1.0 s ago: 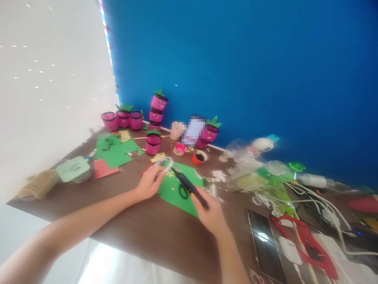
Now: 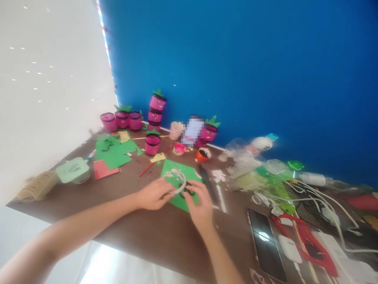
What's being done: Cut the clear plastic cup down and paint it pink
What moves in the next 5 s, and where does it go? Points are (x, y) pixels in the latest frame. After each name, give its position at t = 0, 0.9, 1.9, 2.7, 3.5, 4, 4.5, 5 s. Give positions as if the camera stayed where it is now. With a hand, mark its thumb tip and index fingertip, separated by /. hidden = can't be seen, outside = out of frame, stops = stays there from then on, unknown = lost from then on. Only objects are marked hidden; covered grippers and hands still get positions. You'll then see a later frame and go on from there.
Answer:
white tape roll: (175, 182) (176, 185) (150, 167) stops
left hand: (172, 194)/(172, 195) (172, 197)/(172, 199) (168, 185)/(170, 184) (174, 185)/(174, 187) (175, 185)/(170, 180) (176, 187)/(170, 183) stops
right hand: (187, 192)/(187, 189) (187, 192)/(184, 193) (186, 186)/(186, 188) (184, 187)/(185, 188) (181, 185)/(180, 188) (179, 186)/(178, 187) stops

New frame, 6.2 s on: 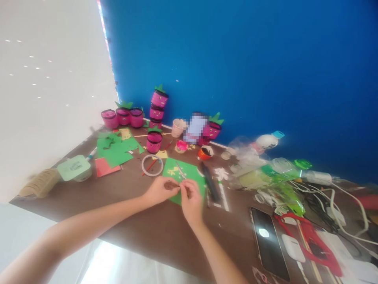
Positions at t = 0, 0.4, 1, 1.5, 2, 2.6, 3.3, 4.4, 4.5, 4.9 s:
right hand: (183, 185)/(179, 185) (183, 185)/(180, 185) (182, 188)/(178, 186) (182, 188)/(177, 185) (181, 188)/(177, 186) (181, 188)/(177, 186) (181, 188)/(177, 186) (181, 188)/(178, 187) (181, 188)/(178, 187) (191, 183)/(189, 185)

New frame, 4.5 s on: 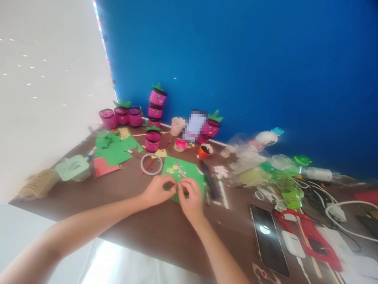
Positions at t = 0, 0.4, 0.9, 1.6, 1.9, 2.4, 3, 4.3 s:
right hand: (181, 186)/(178, 185) (190, 181)/(188, 183) (191, 185)/(188, 185) (181, 186)/(182, 188) stops

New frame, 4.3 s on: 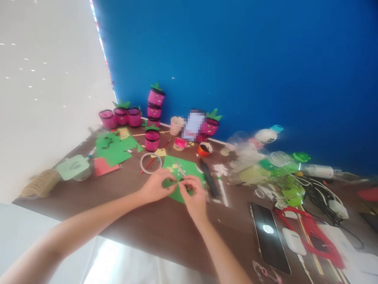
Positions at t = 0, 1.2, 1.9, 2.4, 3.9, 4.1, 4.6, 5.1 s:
left hand: (174, 184)/(175, 183) (143, 150)/(138, 136) (151, 149)/(143, 135) (152, 148)/(142, 136) (151, 147)/(143, 138) (151, 148)/(143, 137) (152, 148)/(151, 132) (153, 145)/(157, 137)
right hand: (181, 184)/(181, 186) (161, 152)/(161, 153) (155, 147)/(155, 148) (155, 147)/(155, 147) (155, 147)/(155, 146) (155, 147)/(155, 146) (156, 149)/(155, 147) (157, 150)/(155, 149)

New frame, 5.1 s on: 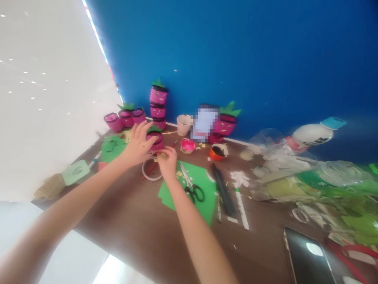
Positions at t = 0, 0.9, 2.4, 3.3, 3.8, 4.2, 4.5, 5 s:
left hand: (154, 149)/(157, 140) (154, 148)/(156, 139) (155, 148)/(155, 136) (153, 148)/(154, 136) (151, 148)/(153, 136) (151, 147)/(153, 136) (152, 148)/(153, 136) (153, 149)/(153, 133)

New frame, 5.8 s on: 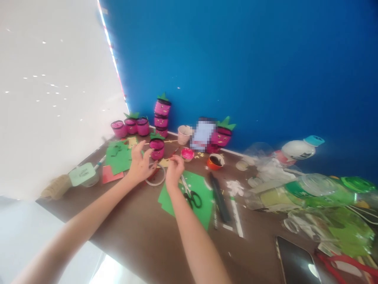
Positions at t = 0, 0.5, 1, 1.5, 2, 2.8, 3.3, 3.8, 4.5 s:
white tape roll: (155, 175) (155, 175) (155, 175) (155, 175) (155, 175) (152, 172) (144, 165) stops
black-handled scissors: (190, 195) (190, 195) (190, 195) (190, 195) (190, 195) (187, 189) (186, 189) (187, 191) (196, 185)
yellow paper scrap: (164, 163) (164, 163) (164, 163) (164, 163) (164, 163) (164, 163) (168, 170) (179, 179) (178, 164)
left hand: (154, 161)/(152, 149) (160, 170)/(157, 165) (154, 169)/(156, 164) (155, 166)/(156, 158) (153, 174)/(161, 164) (145, 163)/(152, 164) (164, 172)/(171, 172) (174, 186)/(175, 186) (169, 169)/(177, 166)
right hand: (172, 161)/(171, 160) (173, 162)/(171, 162) (173, 163)/(170, 162) (172, 162)/(169, 163) (172, 158)/(170, 155) (189, 196)/(183, 194) (190, 194)/(183, 194) (194, 189)/(189, 188) (197, 195)/(193, 188)

